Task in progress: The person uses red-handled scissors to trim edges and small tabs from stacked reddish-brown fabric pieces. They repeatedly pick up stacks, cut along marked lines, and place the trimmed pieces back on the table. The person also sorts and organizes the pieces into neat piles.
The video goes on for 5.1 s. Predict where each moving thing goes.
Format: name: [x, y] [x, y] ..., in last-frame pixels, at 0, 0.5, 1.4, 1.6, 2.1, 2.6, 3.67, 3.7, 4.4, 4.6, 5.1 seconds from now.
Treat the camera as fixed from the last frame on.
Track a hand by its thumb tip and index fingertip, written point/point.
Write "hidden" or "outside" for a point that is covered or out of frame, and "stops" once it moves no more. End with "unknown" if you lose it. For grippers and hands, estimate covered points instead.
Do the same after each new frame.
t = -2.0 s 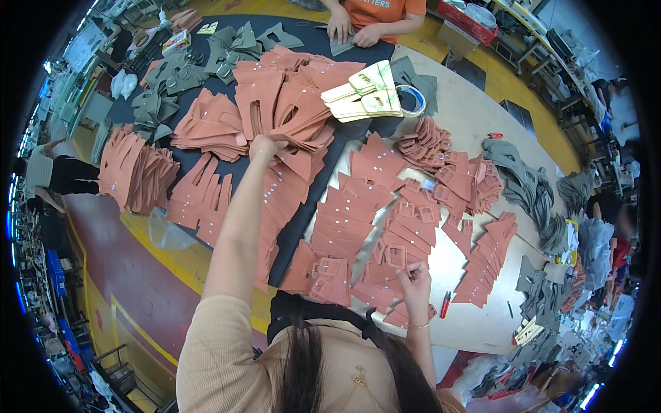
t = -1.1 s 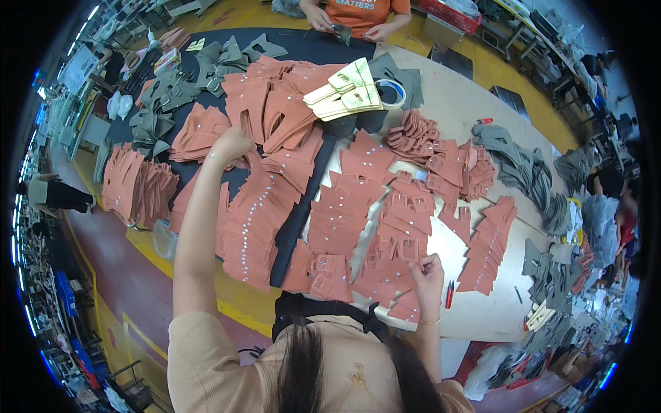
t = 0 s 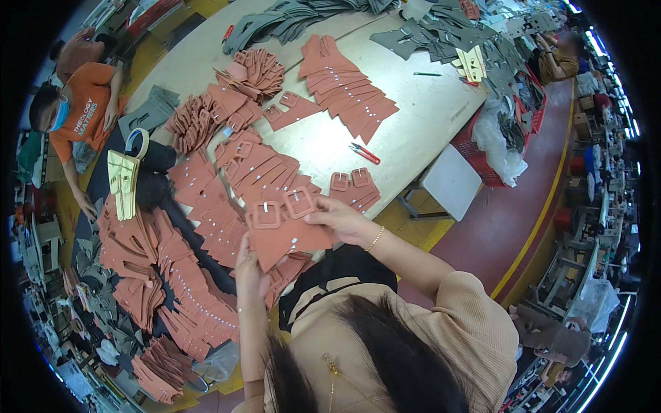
reddish-brown double-buckle piece: [286, 227] [352, 157] [351, 133] [325, 132] [293, 124] [285, 123] [294, 120] stops
reddish-brown double-buckle piece: [291, 110] [291, 110] [287, 118] [237, 154] [192, 197] [342, 85] [352, 95] stops
left hand: [259, 245]/[255, 224] [288, 183]/[287, 178] [286, 116]/[279, 122] [215, 156]/[214, 155] [174, 205]/[174, 200] [322, 84]/[315, 79] [213, 255]/[213, 250] [212, 256]/[212, 251] [211, 283]/[215, 275] [212, 283]/[217, 277] [229, 272]/[235, 265]
right hand: [306, 217]/[303, 211] [364, 166]/[368, 153] [366, 130]/[363, 121] [340, 125]/[338, 115] [305, 117]/[306, 110] [298, 123]/[302, 113] [372, 167]/[375, 167] [373, 174]/[376, 173] [379, 195]/[386, 187] [376, 197]/[384, 189] [372, 193]/[377, 187]

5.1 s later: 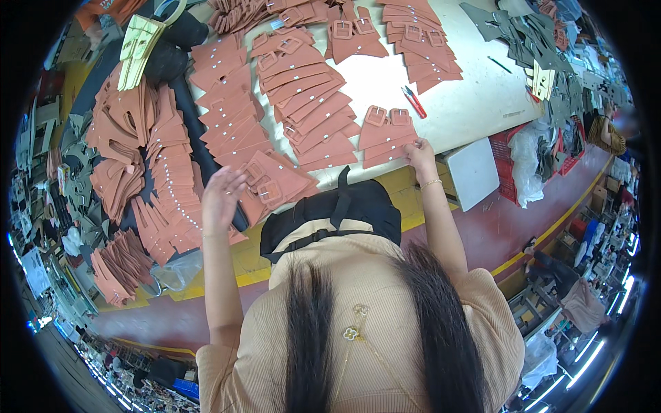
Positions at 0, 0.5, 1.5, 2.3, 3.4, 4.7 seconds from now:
reddish-brown double-buckle piece: [386, 128] [427, 138] [314, 145] [314, 115] [369, 85] [352, 53]
reddish-brown slotted strap piece: hidden hidden hidden hidden [161, 135] [355, 19]
left hand: [223, 173]/[232, 167] [298, 145]/[301, 146] [291, 179]/[297, 157] [169, 153]/[175, 148] [138, 147]/[141, 148] [369, 82]/[378, 85]
right hand: [403, 145]/[409, 141] [428, 140]/[431, 132] [339, 145]/[330, 133] [337, 116]/[344, 107] [383, 85]/[387, 79] [370, 52]/[375, 47]

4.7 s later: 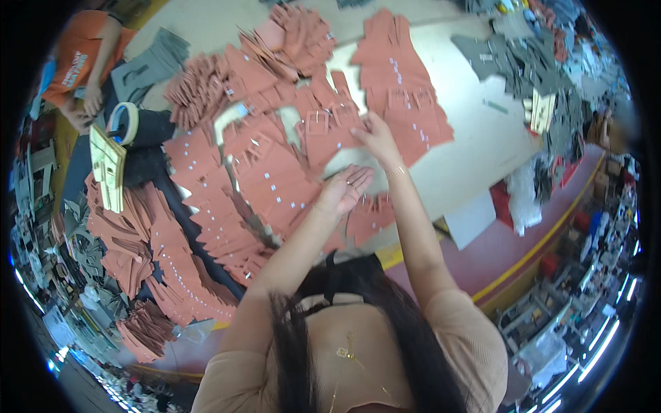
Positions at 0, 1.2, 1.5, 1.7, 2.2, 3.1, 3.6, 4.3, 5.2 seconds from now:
reddish-brown double-buckle piece: [371, 217] [368, 216] [386, 233] [407, 240] [395, 256] [318, 245] [328, 283] [302, 230] [301, 228]
left hand: [352, 163]/[362, 162] [246, 267]/[254, 259] [256, 265]/[263, 258] [291, 259]/[291, 250] [292, 230]/[277, 229] [286, 238]/[278, 236] [284, 239]/[280, 234] [170, 265]/[173, 260] [158, 237]/[159, 230]
right hand: [350, 127]/[355, 119] [390, 206]/[405, 197] [395, 209]/[412, 194] [420, 206]/[429, 194] [405, 224]/[407, 217] [335, 233]/[340, 223] [364, 255]/[361, 246] [338, 212]/[334, 193] [340, 210]/[336, 196]

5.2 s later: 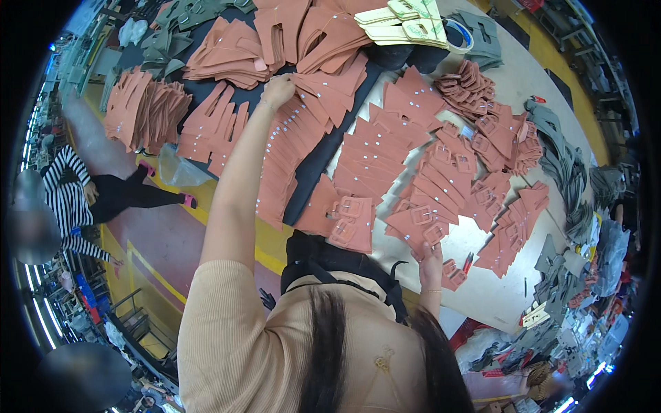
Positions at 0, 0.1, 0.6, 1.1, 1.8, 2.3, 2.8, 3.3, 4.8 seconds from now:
reddish-brown double-buckle piece: [418, 227] [418, 227] [418, 227] [417, 227] [416, 226] [414, 225] [420, 242] [444, 271] [485, 221]
reddish-brown double-buckle piece: [452, 276] [452, 276] [452, 276] [452, 276] [452, 276] [452, 276] [452, 276] [452, 276] [435, 269]
reddish-brown slotted strap piece: hidden hidden hidden hidden [327, 91] [317, 68] [379, 83] [479, 197] [494, 190]
left hand: [289, 81]/[292, 78] [292, 79]/[295, 79] [289, 77]/[288, 75] [292, 91]/[290, 82] [302, 79]/[301, 77] [298, 55]/[297, 57] [363, 65]/[373, 50] [461, 204]/[460, 194] [350, 159]/[353, 160]
right hand: [426, 243]/[429, 232] [426, 243]/[429, 233] [425, 243]/[429, 232] [424, 242]/[428, 232] [423, 241]/[428, 229] [423, 241]/[426, 230] [423, 252]/[424, 251] [439, 281]/[442, 277] [456, 279]/[457, 277]

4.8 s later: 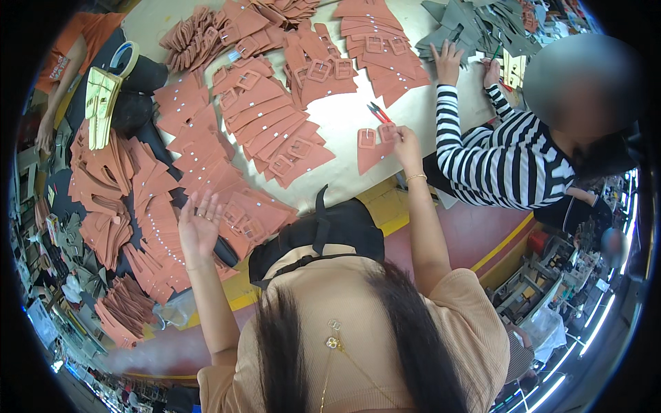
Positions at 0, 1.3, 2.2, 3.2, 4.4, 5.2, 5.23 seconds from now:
reddish-brown double-buckle piece: [375, 146] [370, 147] [290, 80] [287, 74] [320, 97] [332, 102] [333, 103]
reddish-brown slotted strap piece: hidden hidden hidden [150, 187] [129, 232] [162, 208] [163, 208]
left hand: [188, 200]/[197, 191] [270, 170]/[273, 167] [223, 205]/[230, 199] [138, 207]/[145, 210] [116, 233]/[115, 220] [148, 220]/[152, 212] [150, 221]/[153, 211]
right hand: [395, 133]/[396, 130] [383, 145]/[391, 144] [280, 81]/[295, 77] [279, 80]/[290, 74] [326, 93]/[332, 89] [342, 99]/[347, 94] [344, 100]/[349, 94]

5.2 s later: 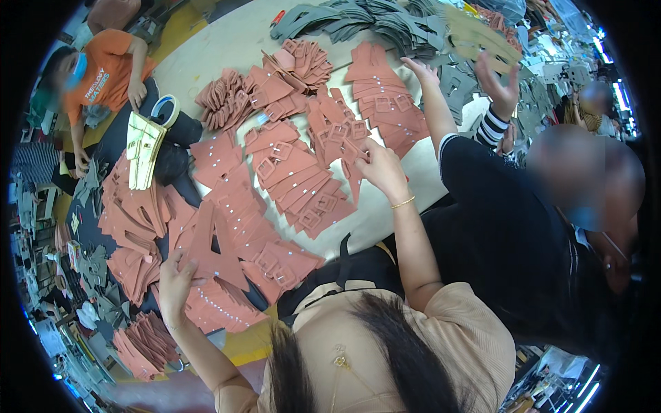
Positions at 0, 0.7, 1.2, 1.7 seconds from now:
reddish-brown double-buckle piece: [353, 162] [387, 142] [378, 126] [349, 151]
reddish-brown slotted strap piece: [207, 250] [312, 142] [333, 133] [333, 123]
left hand: [192, 260]/[195, 252] [296, 166]/[295, 156] [338, 164]/[334, 159] [357, 182]/[336, 170]
right hand: [362, 158]/[365, 153] [398, 140]/[403, 137] [394, 127]/[397, 124] [367, 148]/[369, 145]

